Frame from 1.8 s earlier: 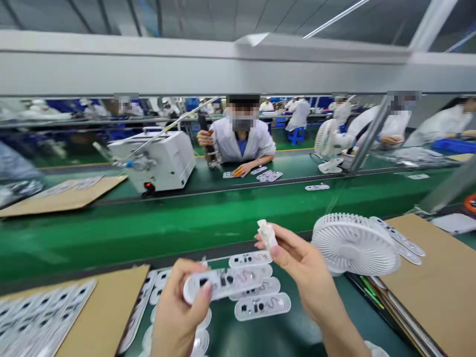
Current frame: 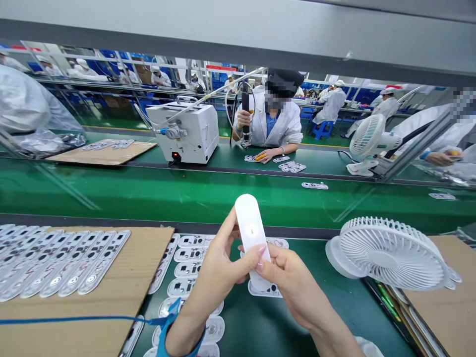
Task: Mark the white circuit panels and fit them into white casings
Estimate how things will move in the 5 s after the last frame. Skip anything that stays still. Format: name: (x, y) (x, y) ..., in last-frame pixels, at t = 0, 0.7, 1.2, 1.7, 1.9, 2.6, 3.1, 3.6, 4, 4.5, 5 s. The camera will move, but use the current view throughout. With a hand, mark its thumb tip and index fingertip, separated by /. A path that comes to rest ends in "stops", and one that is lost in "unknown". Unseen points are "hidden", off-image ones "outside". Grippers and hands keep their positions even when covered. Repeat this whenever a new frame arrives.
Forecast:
small white battery tester: hidden hidden (261, 255) (305, 241) (317, 231) (302, 228) (262, 268) (245, 276) (239, 279) (231, 282) (224, 285)
white oval circuit panel: (252, 231) (248, 256) (134, 257) (115, 265) stops
white oval circuit panel: (268, 289) (268, 289) (268, 289) (268, 289) (268, 289) (260, 288) (231, 294) (226, 293) (224, 293) (218, 297) (177, 284)
left hand: (263, 242)/(241, 202) (254, 234)/(255, 216) (132, 264)/(141, 244) (164, 259)/(172, 246) (250, 291)/(255, 278) (251, 286)/(242, 279) (222, 302)/(206, 288) (213, 296)/(197, 283) (234, 280)/(201, 235) (229, 276)/(200, 237) (181, 266)/(170, 241)
right hand: (253, 257)/(239, 262) (247, 273)/(231, 274) (263, 265)/(255, 247) (304, 241)/(289, 237) (320, 222)/(303, 226) (303, 221)/(287, 216) (256, 281)/(246, 264) (244, 300)/(230, 268) (220, 317)/(218, 326) (216, 322)/(212, 333) (219, 299)/(210, 295)

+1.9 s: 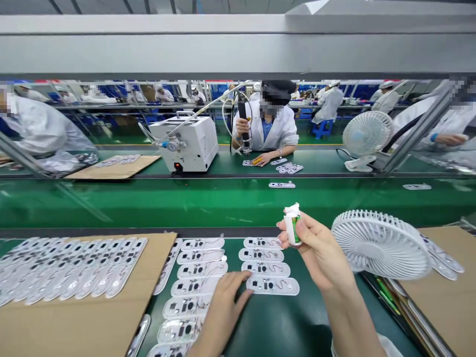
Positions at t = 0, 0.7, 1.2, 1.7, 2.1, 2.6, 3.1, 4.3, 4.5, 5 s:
small white battery tester: (293, 225) (282, 224) (244, 261) (231, 270) (226, 273) (220, 277) (214, 280) (254, 256) (255, 246) (241, 268)
white oval circuit panel: (272, 286) (250, 282) (212, 282) (209, 283) (206, 282) (200, 286) (172, 280) (124, 283) stops
white oval circuit panel: (266, 269) (266, 269) hidden hidden hidden hidden hidden (273, 289) (255, 289) (217, 284)
left hand: (246, 290)/(251, 277) (242, 282)/(235, 276) (206, 290)/(194, 279) (199, 286)/(186, 276) (219, 273)/(193, 236) (213, 269)/(194, 238) (177, 265)/(168, 244) (267, 309)/(259, 287) (252, 299)/(251, 284) (208, 291)/(202, 281)
right hand: (294, 217)/(282, 222) (280, 218)/(270, 214) (238, 273)/(230, 259) (230, 291)/(218, 263) (203, 302)/(205, 313) (199, 306)/(200, 319) (207, 291)/(203, 290) (248, 266)/(246, 243) (252, 256)/(249, 236) (233, 285)/(227, 266)

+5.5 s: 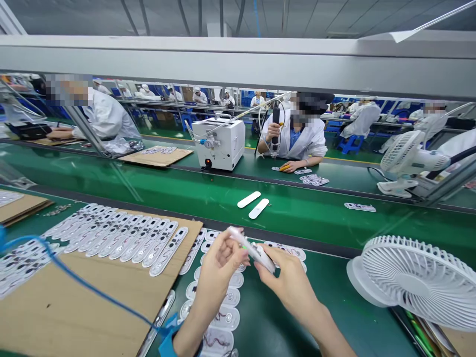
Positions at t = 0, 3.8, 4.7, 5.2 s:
small white battery tester: (262, 254) (222, 338) (265, 281) (322, 240)
white oval circuit panel: (251, 249) outside (21, 293) (21, 293)
left hand: (246, 248)/(240, 232) (41, 290)/(36, 281) (181, 251)/(189, 239) (273, 266)/(272, 256)
right hand: (255, 263)/(249, 250) (212, 330)/(206, 336) (264, 276)/(252, 285) (326, 231)/(306, 235)

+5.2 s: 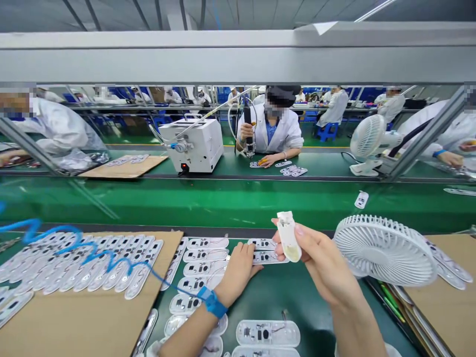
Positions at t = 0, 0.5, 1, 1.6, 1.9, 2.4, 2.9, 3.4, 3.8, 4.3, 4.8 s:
small white battery tester: (288, 236) (275, 238) (246, 268) hidden hidden hidden (241, 265) (244, 263) (244, 264) (257, 256) (290, 233)
white oval circuit panel: (268, 258) (249, 268) (219, 285) (221, 277) (217, 282) (209, 291) (160, 257) (158, 266) (162, 261) hidden hidden
left hand: (259, 263)/(257, 254) (246, 268)/(242, 262) (224, 285)/(210, 277) (226, 271)/(207, 237) (223, 275)/(204, 240) (216, 266)/(210, 237) (167, 261)/(170, 240) (163, 267)/(166, 254) (159, 262)/(146, 256) (261, 334)/(254, 312) (263, 260)/(260, 247)
right hand: (291, 227)/(275, 233) (273, 241)/(265, 228) (246, 275)/(231, 264) (218, 292)/(208, 296) (215, 298)/(203, 308) (206, 309)/(199, 316) (238, 255)/(230, 266) (243, 252)/(233, 263) (244, 252)/(233, 264) (257, 245)/(246, 250) (294, 222)/(278, 221)

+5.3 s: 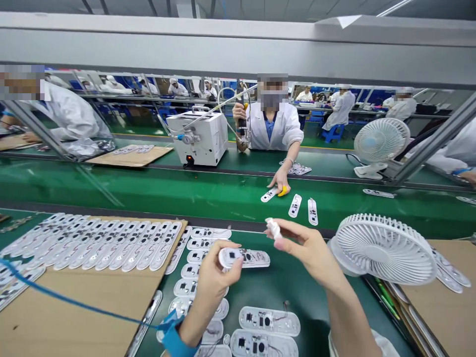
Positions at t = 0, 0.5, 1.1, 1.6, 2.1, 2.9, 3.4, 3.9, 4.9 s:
small white battery tester: (274, 230) (248, 258) hidden hidden hidden (252, 267) (258, 257) (287, 245) (297, 231)
white oval circuit panel: (244, 259) hidden hidden hidden hidden outside outside hidden hidden
white oval circuit panel: (295, 205) (295, 205) (295, 205) (295, 205) (295, 205) (295, 205) (295, 205) (295, 205) (254, 195)
white oval circuit panel: (312, 211) (312, 211) (312, 211) (312, 211) (312, 211) (312, 211) (312, 211) (312, 211) (222, 190)
left hand: (239, 257)/(236, 251) (231, 270)/(219, 264) (229, 258)/(216, 227) (228, 251)/(225, 232) (228, 257)/(223, 232) (24, 310)/(33, 293) (75, 257)/(66, 248) (73, 239)/(60, 237) (216, 206)/(211, 199)
right hand: (272, 238)/(265, 222) (244, 270)/(231, 258) (220, 279)/(213, 296) (219, 290)/(213, 299) (220, 292)/(211, 308) (244, 269)/(242, 260) (250, 258)/(244, 250) (285, 243)/(276, 235) (295, 229)/(282, 222)

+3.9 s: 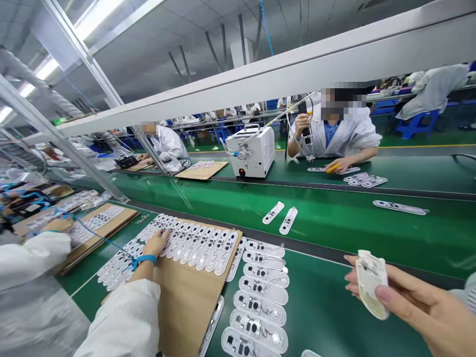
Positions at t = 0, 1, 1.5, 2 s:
small white battery tester: (372, 285) (397, 275) (467, 289) outside
white oval circuit panel: (273, 212) (285, 209) (290, 208) (405, 298)
white oval circuit panel: (289, 220) (284, 208) (306, 219) (397, 312)
left hand: (171, 231)/(165, 229) (268, 215)/(263, 208) (274, 215)/(270, 212) (323, 295)/(331, 265)
right hand: (372, 284)/(349, 265) (395, 273)/(365, 254) (466, 288)/(420, 267) outside/(449, 275)

